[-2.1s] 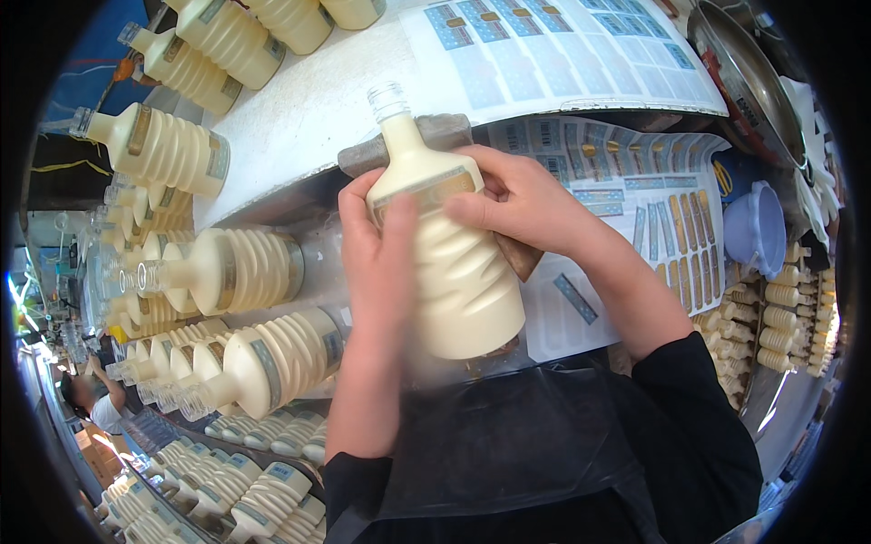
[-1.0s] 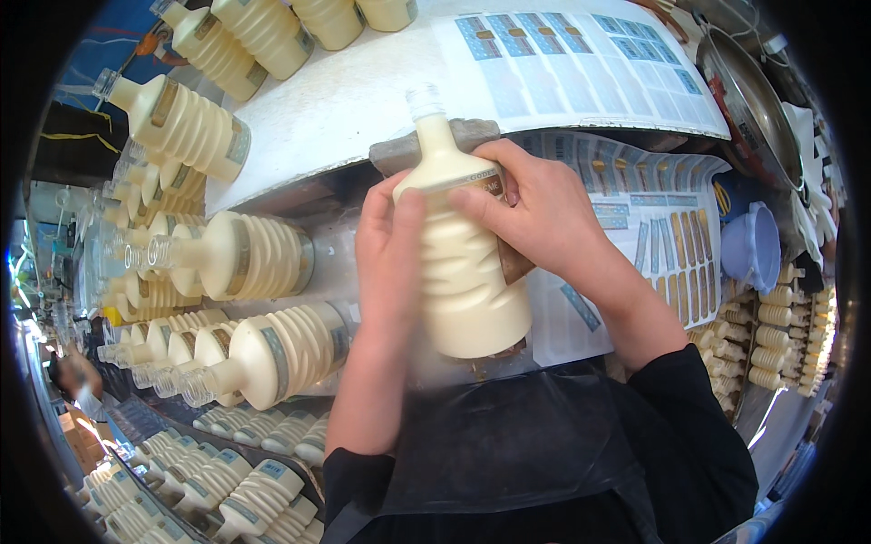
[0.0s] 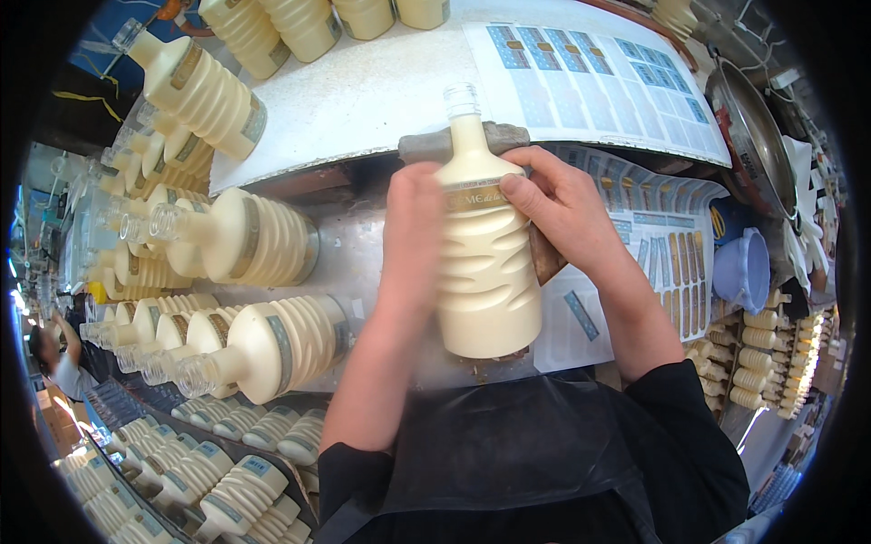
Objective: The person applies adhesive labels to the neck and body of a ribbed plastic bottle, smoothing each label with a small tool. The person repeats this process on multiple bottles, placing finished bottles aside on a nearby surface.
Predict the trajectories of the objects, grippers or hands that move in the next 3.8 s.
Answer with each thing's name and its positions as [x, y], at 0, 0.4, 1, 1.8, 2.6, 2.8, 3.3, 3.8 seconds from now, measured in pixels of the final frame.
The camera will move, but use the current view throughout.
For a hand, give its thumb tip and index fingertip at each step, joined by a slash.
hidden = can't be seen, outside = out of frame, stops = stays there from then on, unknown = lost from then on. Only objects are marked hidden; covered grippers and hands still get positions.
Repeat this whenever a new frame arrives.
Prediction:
cream ribbed bottle: [482, 248] [479, 246] [489, 246] [484, 230] [486, 249] [482, 253] [475, 277] [488, 254]
brown flat scraper: [546, 256] [545, 257] [553, 152] hidden [512, 137] [473, 128] [422, 129] [483, 133]
left hand: [408, 175]/[436, 171] [416, 178]/[433, 170] [429, 182]/[440, 175] [385, 193]/[435, 174] [438, 197]/[435, 176] [429, 195]/[438, 173] [407, 191]/[441, 171] [474, 193]/[424, 158]
right hand: [501, 181]/[502, 168] [501, 181]/[504, 168] [569, 170]/[568, 149] [462, 270]/[440, 252] [527, 129]/[524, 92] [492, 133]/[486, 89] [440, 172]/[430, 119] [508, 136]/[505, 94]

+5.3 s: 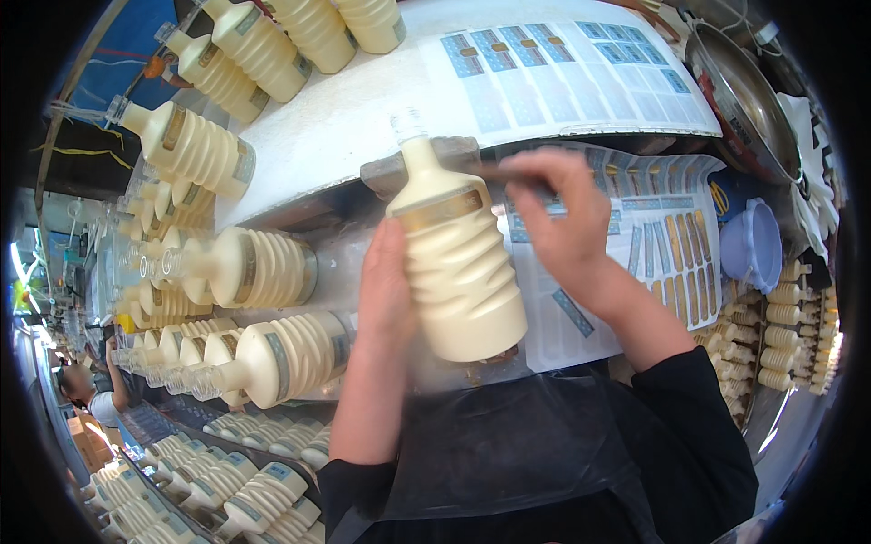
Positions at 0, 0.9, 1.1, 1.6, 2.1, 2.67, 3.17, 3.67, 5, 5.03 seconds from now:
cream ribbed bottle: [453, 256] [438, 269] [449, 251] [447, 250] [453, 227] [450, 249] [448, 254] [447, 251] [453, 245] [454, 245]
brown flat scraper: [487, 171] [387, 183] [433, 169] [447, 205] [474, 196] [500, 187] [461, 222] [619, 242] [587, 319] [574, 336]
wide blue label with gold emblem: hidden hidden hidden hidden hidden hidden hidden hidden [519, 209] [497, 241]
left hand: [387, 218]/[416, 205] [354, 257]/[374, 207] [474, 272]/[415, 204] [470, 273]/[381, 212] [460, 254]/[411, 216] [464, 284]/[390, 215] [462, 277]/[380, 218] [456, 293]/[385, 237] [455, 328]/[401, 271] [455, 333]/[403, 272]
right hand: [510, 192]/[516, 164] [414, 217]/[400, 185] [455, 175]/[449, 129] [481, 236]/[482, 217] [375, 297]/[372, 287] [518, 186]/[521, 158] [495, 224]/[489, 202] [610, 170]/[606, 162] [552, 252]/[536, 247] [543, 283]/[527, 277]

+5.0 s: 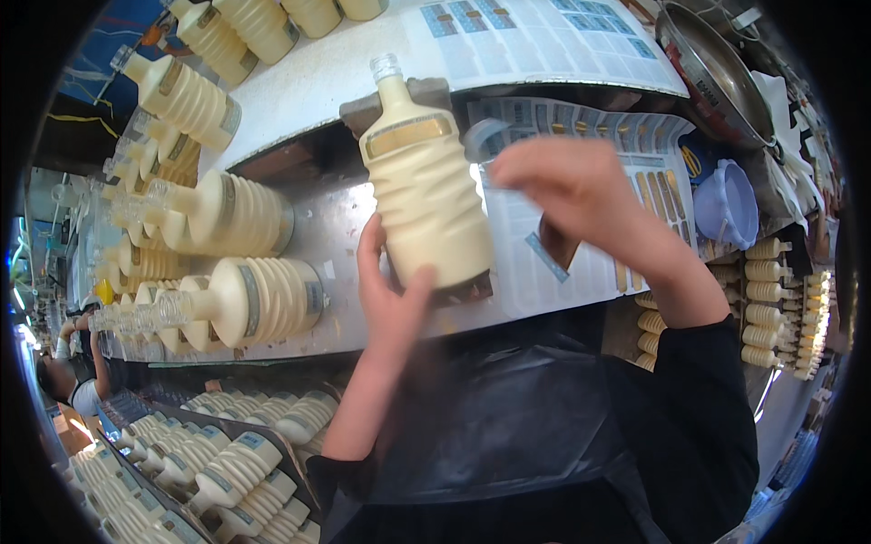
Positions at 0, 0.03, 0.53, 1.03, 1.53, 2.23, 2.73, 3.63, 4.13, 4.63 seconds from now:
brown flat scraper: [558, 242] [547, 259] [534, 284] [523, 303] [523, 303] [521, 304] [521, 299] [541, 307] [524, 309] [513, 300]
wide blue label with gold emblem: [485, 137] [465, 167] [441, 256] [442, 254] [444, 253] [443, 252] [443, 251] [432, 254] [438, 254] [440, 253]
left hand: [428, 269]/[374, 216] [427, 273]/[376, 216] [420, 249]/[380, 213] [420, 249]/[380, 212] [422, 249]/[381, 212] [409, 257]/[380, 220] [417, 262]/[379, 220] [431, 275]/[380, 226] [419, 276]/[377, 230] [401, 253]/[381, 228]
right hand: [518, 179]/[502, 171] [511, 208]/[495, 199] [507, 257]/[478, 255] [467, 247]/[471, 213] [467, 250]/[470, 216] [470, 241]/[469, 209] [477, 229]/[470, 204] [504, 246]/[479, 221] [495, 242]/[471, 217] [464, 239]/[459, 211]

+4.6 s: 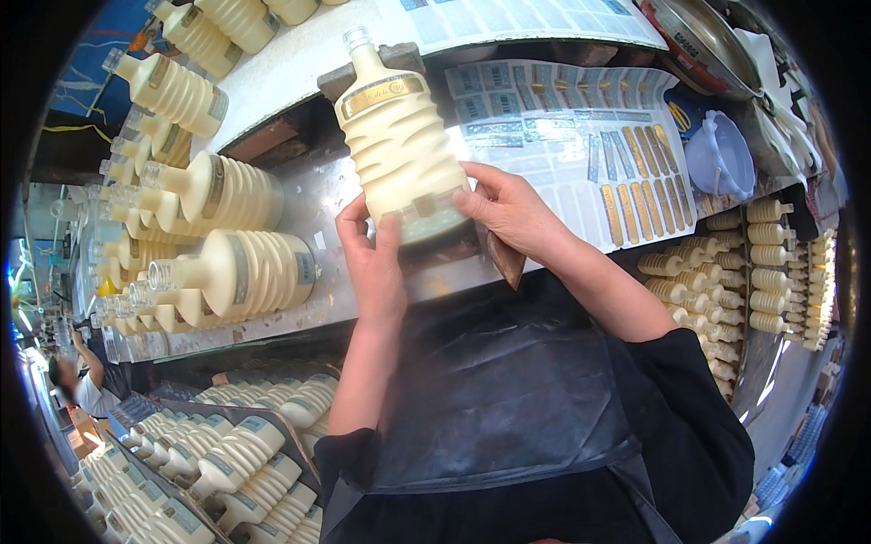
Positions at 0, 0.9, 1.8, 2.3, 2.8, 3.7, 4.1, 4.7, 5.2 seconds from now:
brown flat scraper: [505, 257] [469, 188] [460, 213] [471, 218] [482, 224] [466, 222] [487, 214] [487, 204] [452, 216]
wide blue label with gold emblem: [427, 212] [425, 214] [451, 196] [454, 195] [445, 204] [425, 214] stops
left hand: [387, 214]/[368, 193] [389, 214]/[365, 192] [437, 227]/[383, 186] [438, 225]/[391, 187] [439, 232]/[392, 186] [402, 210]/[365, 193] [370, 215]/[366, 194] [371, 218]/[364, 193] [426, 237]/[366, 196]
right hand: [449, 195]/[444, 172] [473, 177]/[466, 165] [473, 255]/[452, 241] [457, 271]/[437, 250] [483, 199]/[487, 181] [477, 201]/[479, 186] [492, 192]/[496, 182] [494, 185]/[490, 172] [474, 227]/[479, 214]

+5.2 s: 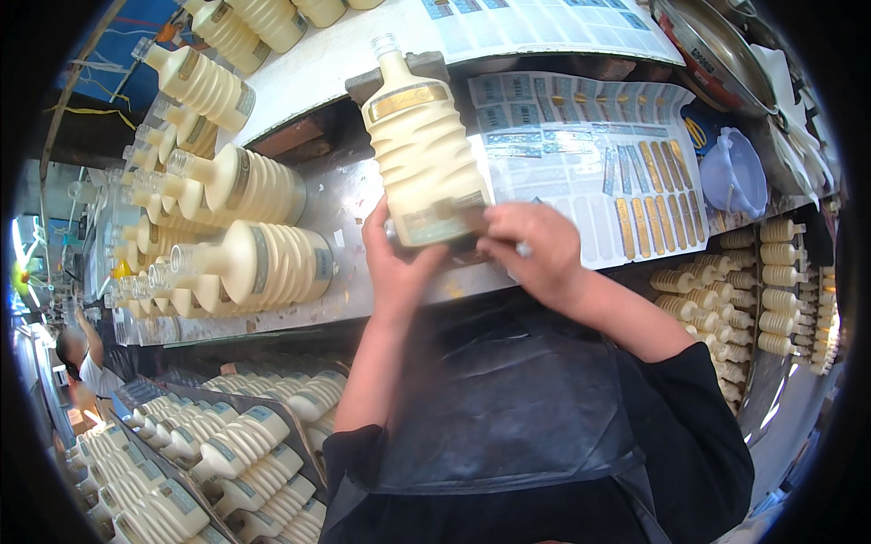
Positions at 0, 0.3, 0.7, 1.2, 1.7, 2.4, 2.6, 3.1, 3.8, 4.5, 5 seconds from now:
cream ribbed bottle: [423, 152] [422, 149] [421, 146] [421, 146] [422, 148] [422, 149] [423, 151] [424, 149] [418, 149] [393, 142] [418, 149]
brown flat scraper: [470, 220] [458, 226] [475, 221] [493, 216] [508, 212] [492, 223] [508, 198] [441, 233] [486, 223] [478, 218] [514, 261]
wide blue label with gold emblem: [444, 218] [443, 215] [443, 215] [443, 215] [444, 215] [440, 216] [448, 213] [459, 206] [440, 217] [397, 208] hidden
left hand: [443, 239]/[387, 197] [442, 242]/[381, 193] [404, 247]/[373, 206] [405, 247]/[376, 213] [447, 237]/[384, 189] [435, 236]/[387, 189] [444, 233]/[390, 184] [444, 228]/[397, 181] [449, 233]/[382, 190] [382, 228]/[359, 184] [438, 233]/[399, 178]
right hand: [490, 232]/[496, 219] [489, 242]/[471, 236] [440, 282]/[419, 268] [437, 283]/[407, 261] [511, 198]/[522, 184] [496, 208]/[495, 184] [514, 194]/[512, 175] [473, 264]/[447, 245] [490, 207]/[495, 185] [487, 196]/[479, 185] [474, 190]/[454, 186]

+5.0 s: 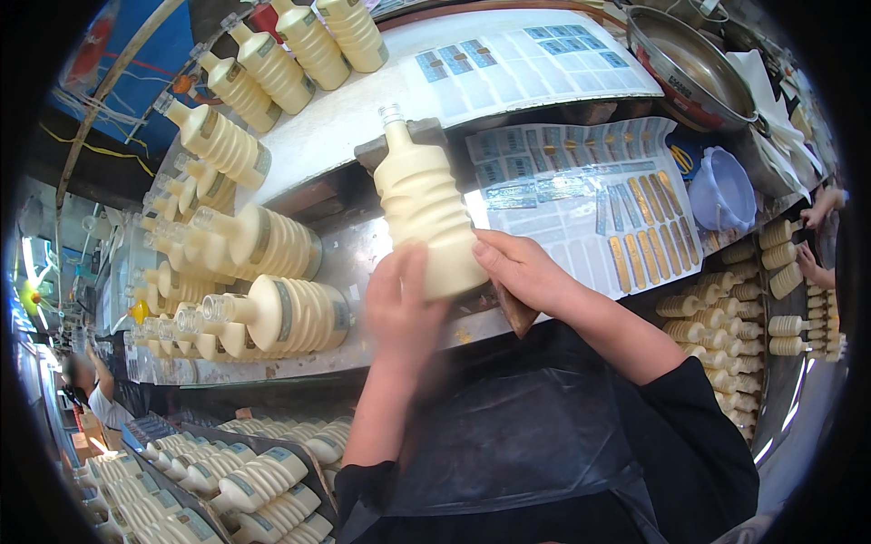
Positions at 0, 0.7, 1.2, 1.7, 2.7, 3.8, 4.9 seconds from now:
cream ribbed bottle: [425, 211] [430, 215] [432, 214] [429, 218] [433, 221] [434, 221] [445, 218]
brown flat scraper: [516, 307] hidden hidden [570, 238] hidden [493, 214] [513, 219]
narrow blue label strip: hidden [546, 265] [554, 293] [506, 200] [422, 180] [423, 181] [441, 179]
left hand: [446, 285]/[409, 238] [448, 284]/[421, 237] [448, 282]/[415, 243] [431, 226]/[382, 198] [390, 180]/[385, 176] [377, 194]/[381, 177] [436, 215]/[396, 188]
right hand: [476, 246]/[459, 242] [572, 313]/[569, 282] [577, 318]/[569, 303] [515, 201]/[513, 209] [480, 172]/[447, 167] [446, 158]/[445, 157] [473, 165]/[457, 182]

